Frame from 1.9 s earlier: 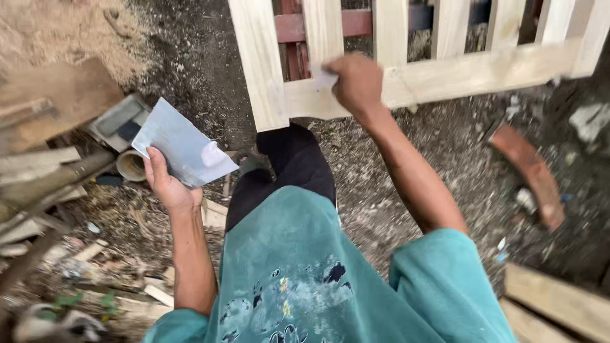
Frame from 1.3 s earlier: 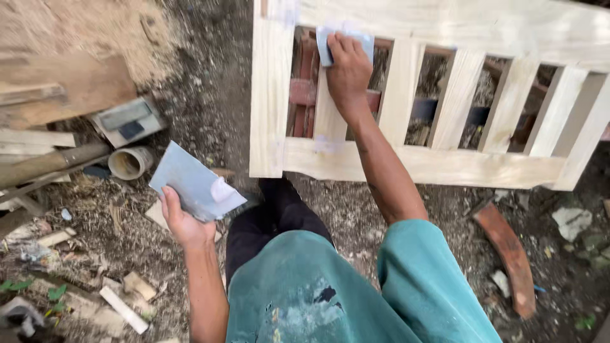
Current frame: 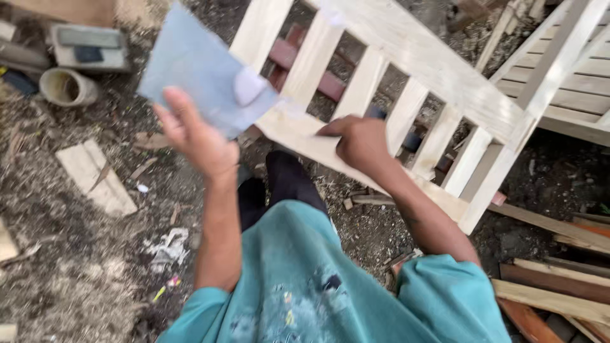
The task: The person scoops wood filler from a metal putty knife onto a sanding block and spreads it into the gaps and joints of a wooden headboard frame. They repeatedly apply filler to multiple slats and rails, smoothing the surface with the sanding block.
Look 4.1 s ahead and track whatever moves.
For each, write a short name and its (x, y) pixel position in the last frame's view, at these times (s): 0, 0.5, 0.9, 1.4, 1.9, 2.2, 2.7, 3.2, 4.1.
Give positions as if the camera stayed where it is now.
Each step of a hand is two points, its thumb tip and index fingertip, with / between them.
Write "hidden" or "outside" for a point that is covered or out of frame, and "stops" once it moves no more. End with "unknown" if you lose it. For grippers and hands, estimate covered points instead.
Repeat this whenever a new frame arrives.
large metal putty blade with a blob of filler: (203, 74) (221, 118) (223, 119) (213, 132) (241, 127) (225, 132) (230, 140) (261, 123) (299, 131)
small flat metal scraper: (329, 134) (374, 61) (373, 57) (420, 75) (404, 90) (426, 79) (432, 110) (441, 118) (440, 126)
left hand: (171, 101)/(163, 84) (200, 119)/(190, 119) (199, 119)/(190, 115) (192, 132)/(182, 127) (220, 125)/(210, 117) (201, 132)/(192, 124) (212, 137)/(201, 128) (252, 122)/(233, 118) (294, 131)/(272, 125)
right hand: (342, 136)/(324, 128) (366, 64)/(366, 54) (382, 57)/(372, 53) (425, 79)/(412, 72) (410, 96)/(404, 90) (430, 84)/(419, 78) (437, 117)/(428, 107) (434, 123)/(438, 112) (453, 134)/(449, 128)

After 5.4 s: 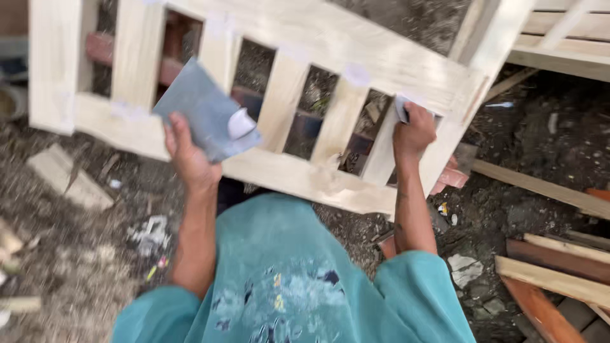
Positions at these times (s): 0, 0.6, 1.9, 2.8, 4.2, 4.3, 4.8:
large metal putty blade with a blob of filler: (206, 111) (138, 55) outside (51, 31) (22, 37) (18, 35) (45, 48)
small flat metal scraper: (403, 110) (191, 88) outside outside outside outside outside
left hand: (170, 119)/(175, 100) (110, 73)/(121, 50) outside outside/(30, 33) outside outside outside/(11, 39)
right hand: (415, 115)/(409, 106) (178, 97)/(165, 85) outside outside (219, 1)/outside outside outside

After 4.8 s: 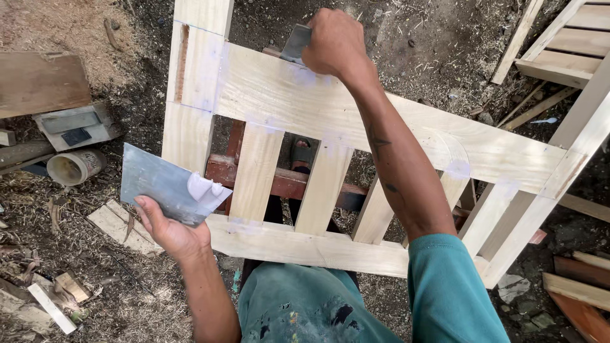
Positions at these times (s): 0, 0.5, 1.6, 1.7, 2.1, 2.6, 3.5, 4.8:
large metal putty blade with a blob of filler: (172, 186) (164, 197) (284, 198) (340, 205) (430, 181) (363, 223) (349, 269) (378, 331)
small flat metal scraper: (299, 45) (307, 88) (402, 299) (432, 306) (491, 234) (535, 144) (522, 173) (570, 173)
left hand: (136, 202)/(138, 179) (129, 215)/(130, 191) (255, 216)/(241, 173) (315, 224)/(303, 181) (422, 198)/(397, 165) (360, 233)/(339, 210) (346, 288)/(320, 263) outside/(363, 325)
right hand: (321, 48)/(313, 36) (299, 101)/(296, 73) (396, 287)/(394, 286) (417, 305)/(419, 301) (514, 243)/(506, 234) (546, 150)/(542, 143) (540, 176)/(532, 165) (567, 176)/(560, 178)

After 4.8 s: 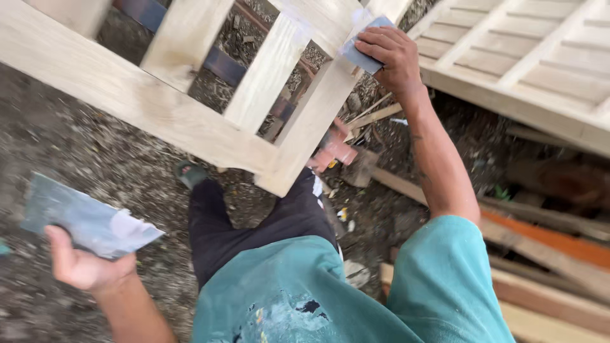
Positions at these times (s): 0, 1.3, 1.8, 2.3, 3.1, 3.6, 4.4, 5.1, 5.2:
large metal putty blade with a blob of filler: (86, 217) (274, 147) (312, 105) (277, 144) (273, 177) (246, 201) (262, 245) stops
small flat metal scraper: (369, 45) (358, 29) (373, 109) (346, 46) (352, 42) (360, 15) (263, 107) (254, 92) (248, 93)
left hand: (51, 234)/(58, 204) (262, 161)/(254, 146) (311, 124)/(319, 118) (276, 165)/(267, 148) (267, 199)/(248, 184) (244, 223)/(232, 207) (260, 265)/(251, 250) (259, 258)/(252, 244) (267, 258)/(258, 244)
right hand: (369, 54)/(359, 46) (365, 17)/(360, 24) (365, 116)/(360, 113) (349, 31)/(346, 37) (356, 28)/(351, 34) (358, 4)/(357, 12) (270, 112)/(265, 120) (257, 100)/(259, 106) (254, 103)/(256, 106)

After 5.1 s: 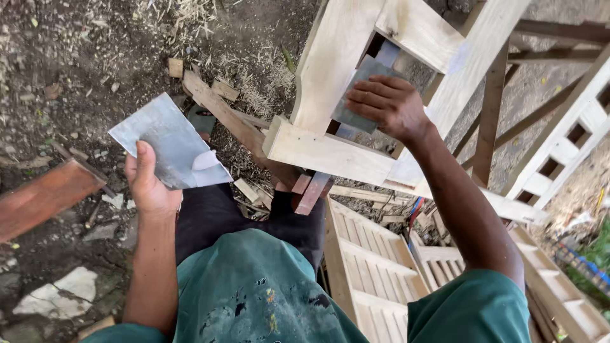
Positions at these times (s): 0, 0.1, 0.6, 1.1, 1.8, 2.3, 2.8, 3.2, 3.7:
large metal putty blade with a blob of filler: (170, 143) (171, 141) (217, 207) (142, 170) (119, 161) outside outside outside outside
small flat metal scraper: (367, 93) (365, 87) (355, 141) (305, 139) (310, 125) (291, 155) (312, 175) (289, 154) (306, 125)
left hand: (141, 140)/(154, 124) (148, 153)/(159, 132) (196, 223)/(194, 200) (111, 184)/(118, 162) (71, 179)/(89, 151) outside outside outside outside
right hand: (358, 97)/(351, 101) (354, 95)/(350, 98) (368, 129)/(355, 129) (292, 151)/(302, 126) (317, 140)/(311, 126) (299, 156)/(298, 150) (316, 176)/(323, 170) (280, 149)/(282, 155) (316, 113)/(320, 123)

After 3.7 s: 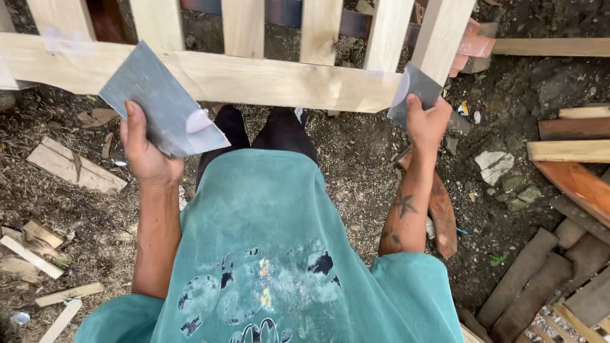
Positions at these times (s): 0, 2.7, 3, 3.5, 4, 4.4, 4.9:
large metal putty blade with a blob of filler: (162, 103) (118, 69) (179, 67) (220, 49) (209, 38) (222, 17) (97, 41)
small flat metal scraper: (415, 96) hidden (335, 41) (291, 122) (308, 97) (282, 88) (255, 68)
left hand: (129, 103)/(139, 81) (79, 69)/(92, 57) (145, 62)/(161, 50) (185, 50)/(200, 34) (175, 45)/(192, 24) (192, 24)/(212, 18) (58, 53)/(76, 34)

